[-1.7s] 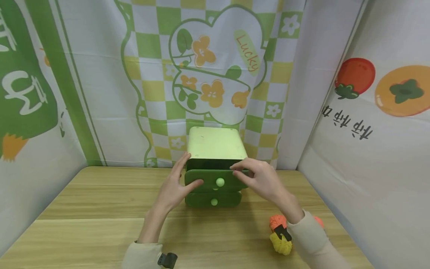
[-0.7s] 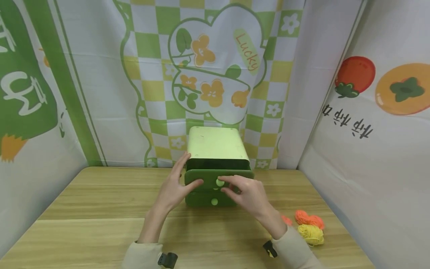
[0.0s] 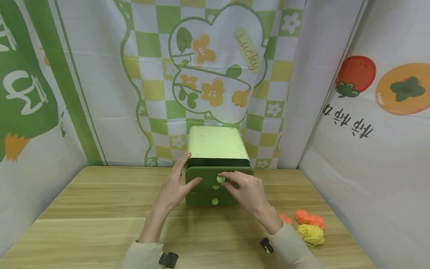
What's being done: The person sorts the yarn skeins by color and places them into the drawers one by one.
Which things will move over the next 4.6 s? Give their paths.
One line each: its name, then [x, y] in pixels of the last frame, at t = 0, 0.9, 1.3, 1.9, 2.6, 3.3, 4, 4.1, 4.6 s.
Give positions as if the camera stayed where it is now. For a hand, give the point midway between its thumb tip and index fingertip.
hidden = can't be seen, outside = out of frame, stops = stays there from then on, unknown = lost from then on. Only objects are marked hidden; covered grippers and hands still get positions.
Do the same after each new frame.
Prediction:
green top drawer with round knob: [219, 175] [218, 166] stops
right hand: [215, 179] [213, 169] [213, 169] [213, 182] [211, 186] stops

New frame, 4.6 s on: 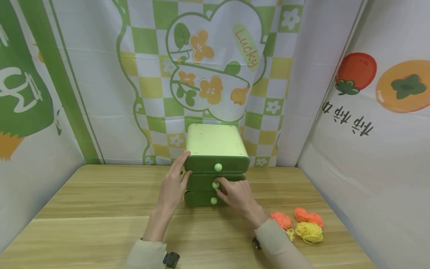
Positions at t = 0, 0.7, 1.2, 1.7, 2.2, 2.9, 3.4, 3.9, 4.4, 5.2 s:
green middle drawer with round knob: [215, 183] [215, 190] [216, 193] stops
right hand: [211, 184] [211, 195] [214, 200] [214, 202] [215, 204] [232, 195] [251, 189] [256, 195] [260, 200] [267, 212]

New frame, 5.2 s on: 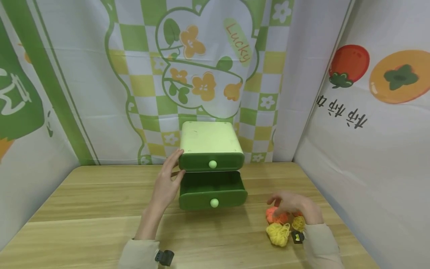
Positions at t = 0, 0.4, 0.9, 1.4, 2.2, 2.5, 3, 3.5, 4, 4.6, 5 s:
round orange yarn skein: [276, 215] [277, 215] [278, 214] [275, 210] [271, 202] [268, 198] [266, 190] [263, 181] [259, 176] [248, 178] [240, 180]
right hand: [263, 208] [264, 210] [264, 210] [262, 206] [258, 198] [256, 192] [255, 184] [255, 177] [251, 174] [241, 175] [235, 178]

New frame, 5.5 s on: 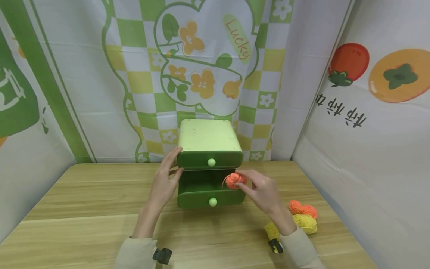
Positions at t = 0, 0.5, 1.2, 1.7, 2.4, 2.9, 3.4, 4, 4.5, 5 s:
round orange yarn skein: [235, 181] [233, 180] [233, 180] [224, 185] stops
right hand: [230, 179] [227, 179] [227, 178] [230, 177] [238, 174] [247, 171] [258, 171] [268, 174] [275, 179] [279, 183]

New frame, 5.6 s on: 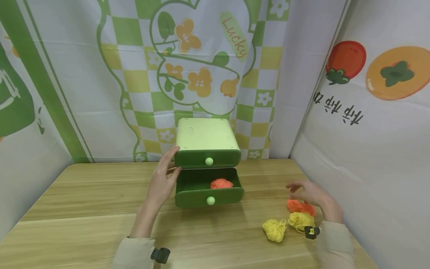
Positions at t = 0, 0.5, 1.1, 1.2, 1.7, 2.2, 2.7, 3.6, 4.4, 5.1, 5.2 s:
long orange yarn skein: [301, 207] [301, 207] [302, 207] [302, 207] [302, 206] [300, 202] [297, 200] [284, 192] [274, 188] [264, 184] [263, 183]
right hand: [279, 191] [281, 196] [284, 201] [284, 201] [284, 199] [282, 193] [279, 189] [271, 182] [262, 177] [256, 175] [255, 175]

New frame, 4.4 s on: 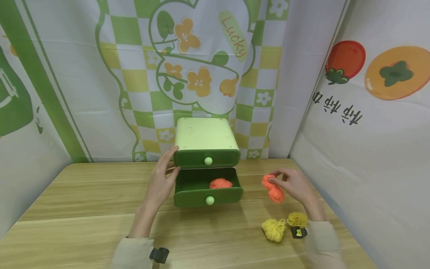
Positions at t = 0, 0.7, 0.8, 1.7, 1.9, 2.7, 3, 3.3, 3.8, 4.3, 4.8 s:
long orange yarn skein: [273, 188] [263, 184] [262, 183] [247, 179] [242, 180] [231, 176] [227, 178] [227, 177] [228, 177] [223, 181] [200, 183]
right hand: [261, 177] [255, 175] [254, 174] [241, 176] [237, 178] [229, 174] [224, 177] [222, 176] [222, 174] [221, 178] [225, 179]

